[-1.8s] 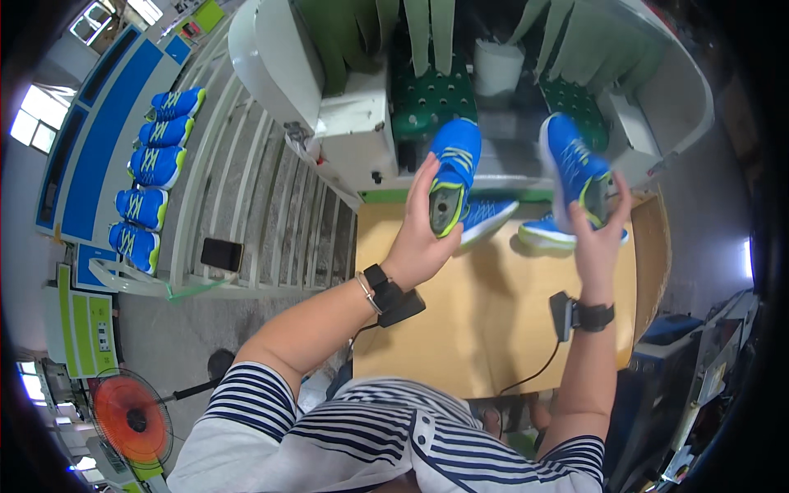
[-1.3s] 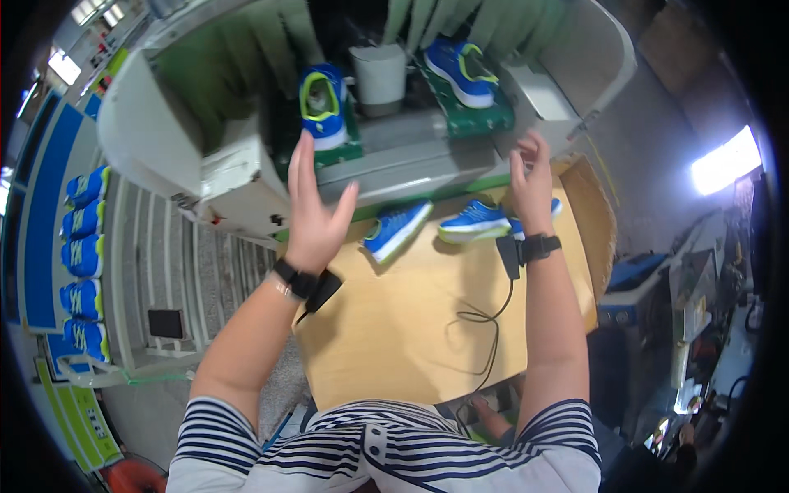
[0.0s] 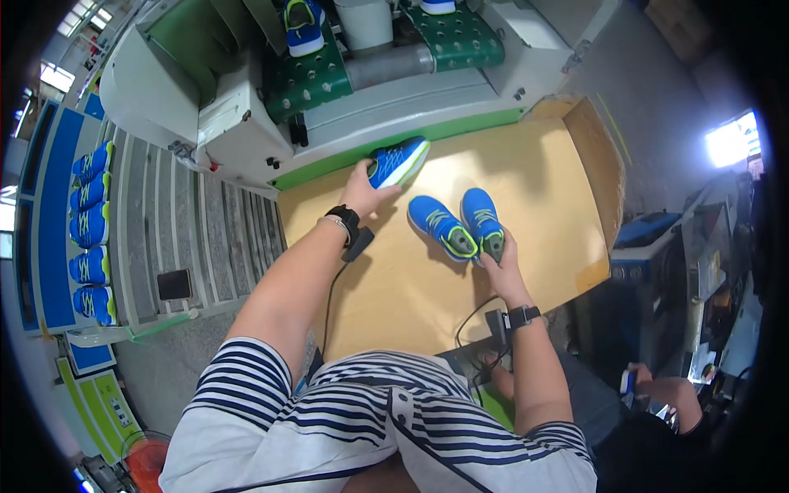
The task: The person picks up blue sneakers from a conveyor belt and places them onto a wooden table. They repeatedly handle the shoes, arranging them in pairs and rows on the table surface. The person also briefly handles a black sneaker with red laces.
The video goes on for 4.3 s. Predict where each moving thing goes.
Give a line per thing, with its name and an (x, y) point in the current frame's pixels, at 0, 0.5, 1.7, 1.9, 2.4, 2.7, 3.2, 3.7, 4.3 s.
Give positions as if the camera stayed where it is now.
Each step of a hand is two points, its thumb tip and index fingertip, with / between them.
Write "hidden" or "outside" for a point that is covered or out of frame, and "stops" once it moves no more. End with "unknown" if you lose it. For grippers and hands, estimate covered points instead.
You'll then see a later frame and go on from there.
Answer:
blue sneaker with lime trim: (398, 164) (383, 243) (333, 256) (319, 264) stops
blue sneaker with lime trim: (483, 224) (460, 277) (379, 263) (379, 263) (379, 263) (390, 248) (430, 191) (432, 12) (432, 12)
blue sneaker with lime trim: hidden (569, 200) (456, 218) (457, 219) (383, 222) (339, 205) (313, 172) (295, 46) (295, 46)
blue sneaker with lime trim: hidden hidden hidden hidden hidden hidden (406, 152) (406, 152) (365, 246)
left hand: (400, 188)/(372, 163) (386, 263)/(367, 221) (344, 273)/(332, 245) (364, 267)/(357, 235) (427, 260)/(368, 202) (384, 247)/(341, 197) (346, 208)/(299, 149) (332, 87)/(283, 57) (338, 212)/(313, 184)
right hand: (482, 257)/(501, 228) (467, 269)/(489, 243) (450, 245)/(472, 210) (447, 250)/(476, 220) (405, 270)/(414, 222) (401, 272)/(416, 225) (451, 216)/(483, 175) (463, 86)/(497, 48) (440, 249)/(440, 219)

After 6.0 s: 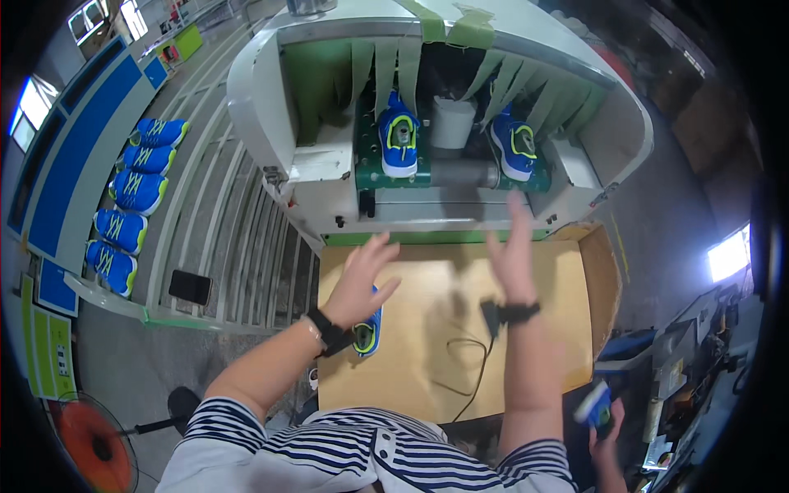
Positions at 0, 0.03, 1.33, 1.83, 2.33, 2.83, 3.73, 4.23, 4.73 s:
blue sneaker with lime trim: (367, 329) (367, 329) (369, 311) (374, 322) stops
blue sneaker with lime trim: (594, 404) (594, 404) (426, 336) (403, 335) stops
blue sneaker with lime trim: hidden hidden hidden hidden hidden (261, 403) (261, 403) (456, 359) (382, 358)
left hand: (395, 267)/(385, 228) (387, 289)/(382, 252) (381, 335)/(376, 300) (366, 354)/(362, 310) (339, 371)/(355, 340) (346, 369)/(364, 338) (337, 371)/(351, 339) (329, 373)/(343, 340) (395, 353)/(399, 307)
right hand: (480, 236)/(505, 204) (465, 268)/(483, 236) (438, 311)/(457, 289) (429, 359)/(447, 334) (416, 413)/(450, 369) (419, 404)/(462, 365) (421, 395)/(453, 367) (482, 327)/(507, 319) (451, 292)/(438, 290)

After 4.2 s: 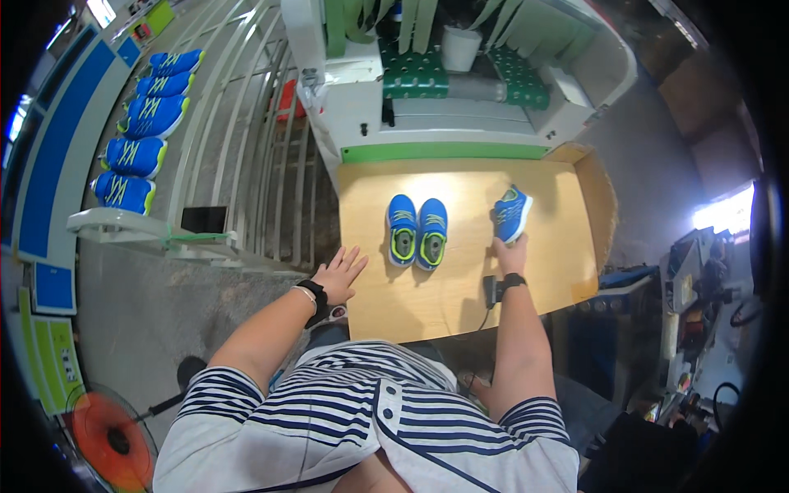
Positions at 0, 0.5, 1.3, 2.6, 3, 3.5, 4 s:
blue sneaker with lime trim: (401, 229) (401, 229) (401, 229) (398, 233) (410, 242) (424, 224) (539, 54)
blue sneaker with lime trim: (432, 233) (432, 233) (503, 162) (498, 42) stops
blue sneaker with lime trim: (512, 216) (459, 202) (427, 36) stops
blue sneaker with lime trim: hidden hidden hidden (535, 210) (400, 163) (395, 132) (409, 52)
left hand: (354, 295)/(365, 259) (436, 243)/(438, 193) (429, 115)/(411, 80) (405, 257)/(379, 222) (422, 204)/(389, 147) (418, 155)/(380, 106) (438, 59)/(395, 39)
right hand: (497, 238)/(518, 232) (476, 190)/(461, 193) (512, 183)/(528, 163) (535, 202)/(547, 218) (440, 196)/(438, 183) (425, 252)/(431, 220) (527, 101)/(560, 84)

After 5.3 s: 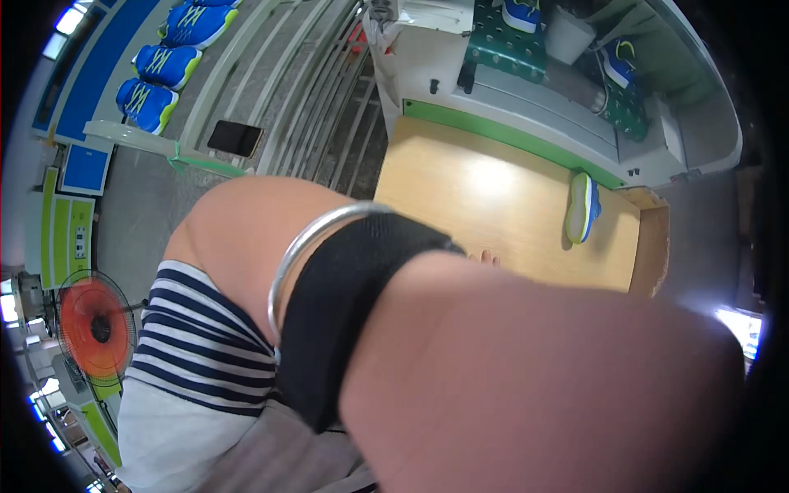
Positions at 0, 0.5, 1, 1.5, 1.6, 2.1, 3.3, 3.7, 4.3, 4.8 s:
blue sneaker with lime trim: (582, 207) (582, 207) (582, 207) (582, 207) (582, 207) (582, 207) (600, 199) (541, 200) (508, 235) (502, 233)
blue sneaker with lime trim: hidden hidden hidden hidden hidden hidden (607, 233) (607, 233) (582, 230) (532, 250)
left hand: (615, 425)/(647, 442) (592, 489)/outside outside outside outside outside (442, 217)/(437, 212) (449, 195)/(451, 173) (462, 265)/(469, 239) (474, 255)/(491, 215)

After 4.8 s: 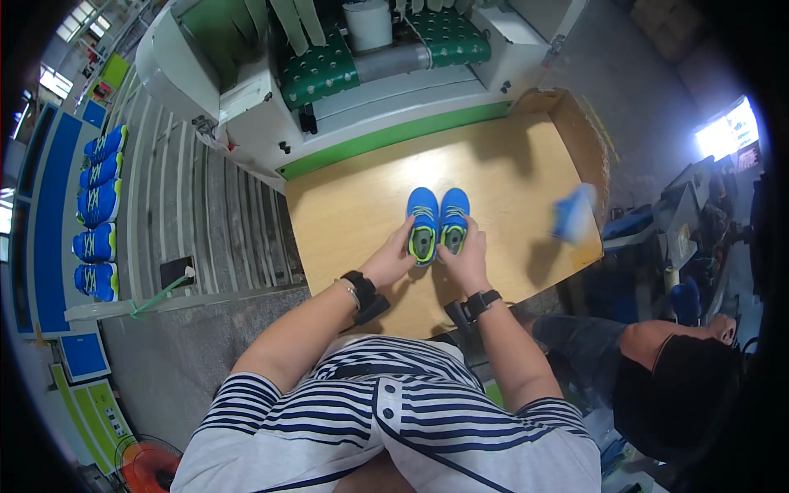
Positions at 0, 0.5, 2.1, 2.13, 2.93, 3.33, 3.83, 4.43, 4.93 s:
blue sneaker with lime trim: (422, 224) (373, 251) stops
blue sneaker with lime trim: (454, 222) (402, 238) stops
blue sneaker with lime trim: (572, 214) (438, 163) (470, 256) (468, 259) (438, 311) (434, 314) (436, 310) (443, 318) (440, 320)
left hand: (411, 257)/(405, 215) (351, 276)/(344, 257) (364, 313)/(353, 259) (363, 312)/(351, 258) (354, 306)/(354, 246) (349, 298)/(353, 235) (350, 277)/(356, 220) (358, 309)/(360, 244) (358, 318)/(359, 252)
right hand: (442, 248)/(466, 214) (419, 201)/(439, 163) (459, 275)/(487, 250) (458, 281)/(487, 256) (422, 328)/(452, 316) (415, 323)/(449, 313) (417, 318)/(446, 307) (425, 329)/(458, 320) (425, 336)/(458, 325)

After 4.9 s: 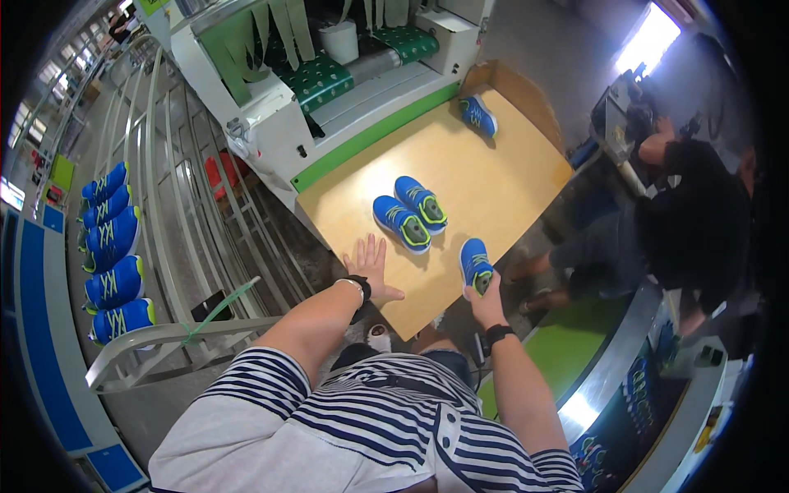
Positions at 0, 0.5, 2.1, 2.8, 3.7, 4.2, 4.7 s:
blue sneaker with lime trim: (476, 266) (398, 175) (343, 174) stops
blue sneaker with lime trim: (478, 117) (478, 117) (457, 202) stops
blue sneaker with lime trim: hidden hidden (482, 88) (484, 83) (500, 201) (500, 204) (437, 131)
left hand: (402, 299)/(381, 240) (402, 302)/(382, 246) (397, 312)/(375, 256) (401, 315)/(377, 267) (389, 300)/(368, 250) (401, 242)/(388, 216) (427, 155)/(393, 133)
right hand: (467, 290)/(489, 268) (417, 195)/(414, 161) (456, 187)/(450, 176) (476, 114)/(489, 91) (490, 245)/(506, 219) (486, 240)/(502, 215) (457, 230)/(460, 184)

